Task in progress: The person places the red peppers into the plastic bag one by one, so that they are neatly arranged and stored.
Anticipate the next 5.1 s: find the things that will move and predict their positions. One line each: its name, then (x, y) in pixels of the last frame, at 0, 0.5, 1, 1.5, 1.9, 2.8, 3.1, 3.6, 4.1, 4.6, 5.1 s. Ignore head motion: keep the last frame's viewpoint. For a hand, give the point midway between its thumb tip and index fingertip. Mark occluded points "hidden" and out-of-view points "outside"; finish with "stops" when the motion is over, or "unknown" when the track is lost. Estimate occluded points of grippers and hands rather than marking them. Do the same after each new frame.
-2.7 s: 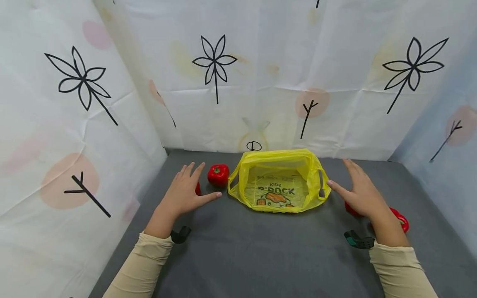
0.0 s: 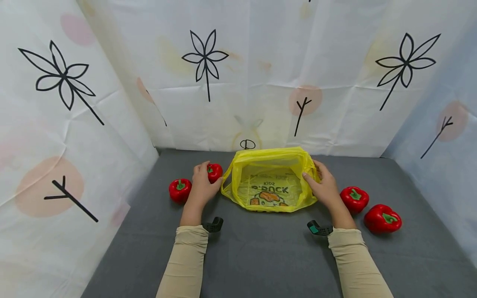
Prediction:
red bell pepper: (214, 173) (215, 173) (215, 172) (214, 168) (216, 159) (267, 182) (271, 185) (276, 180) (281, 172) stops
left hand: (215, 170) (215, 171) (214, 171) (214, 166) (218, 157) (270, 182) (274, 184) (278, 180) (283, 171) (282, 170) (270, 180)

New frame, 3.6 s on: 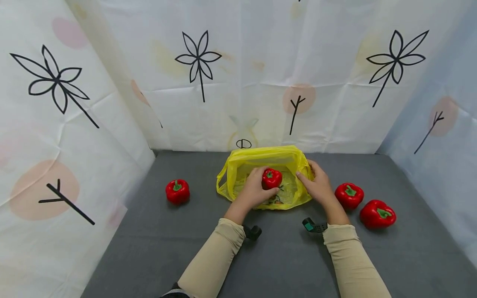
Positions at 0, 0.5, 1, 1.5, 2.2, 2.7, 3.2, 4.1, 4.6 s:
red bell pepper: (177, 192) (177, 192) (177, 192) (177, 192) (177, 192) (177, 192) (178, 190) (221, 181) (252, 184)
left hand: (273, 178) (278, 170) (277, 169) (264, 179) (192, 174) (177, 184) (180, 187) (225, 180) (257, 184)

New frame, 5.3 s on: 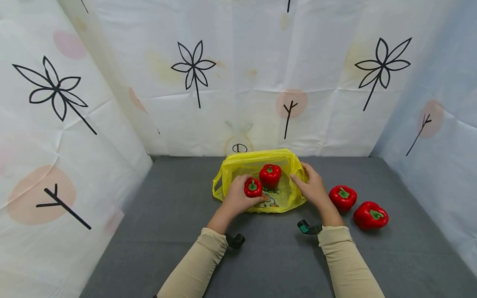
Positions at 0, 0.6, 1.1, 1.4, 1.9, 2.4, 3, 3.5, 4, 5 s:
red bell pepper: (253, 188) (253, 189) (252, 188) (251, 185) (251, 178) stops
left hand: (258, 188) (255, 190) (253, 191) (252, 190) (252, 183) (253, 179) (239, 174) (223, 174) (225, 178) (227, 179)
right hand: (295, 168) (295, 168) (295, 169) (295, 168) (295, 168) (296, 169) (296, 169) (296, 167) (312, 157) (370, 190)

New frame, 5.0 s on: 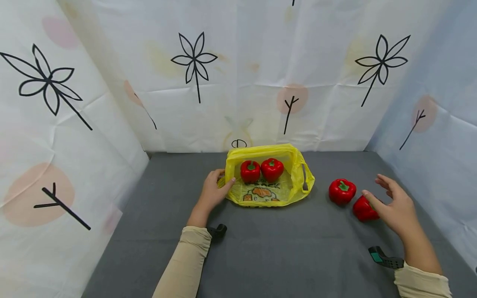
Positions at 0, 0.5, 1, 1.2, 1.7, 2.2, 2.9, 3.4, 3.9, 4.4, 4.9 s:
red bell pepper: (367, 209) (367, 209) (370, 207) (371, 209) (369, 200) (336, 187) (270, 187) (257, 188) stops
right hand: (371, 183) (370, 203) (371, 204) (372, 204) (367, 195) (332, 185) (267, 187) (253, 189) (252, 190) (259, 188) (285, 183)

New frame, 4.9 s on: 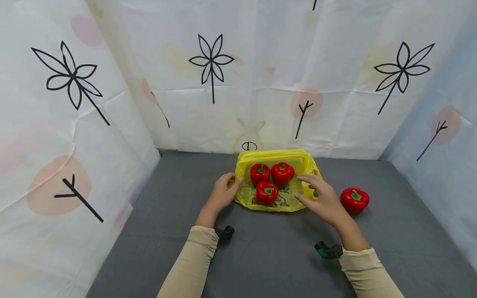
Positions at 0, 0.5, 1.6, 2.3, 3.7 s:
red bell pepper: (355, 200) (355, 200) (355, 200) (339, 189) (290, 194)
right hand: (296, 188) (336, 183) (352, 196) (336, 187) (286, 194)

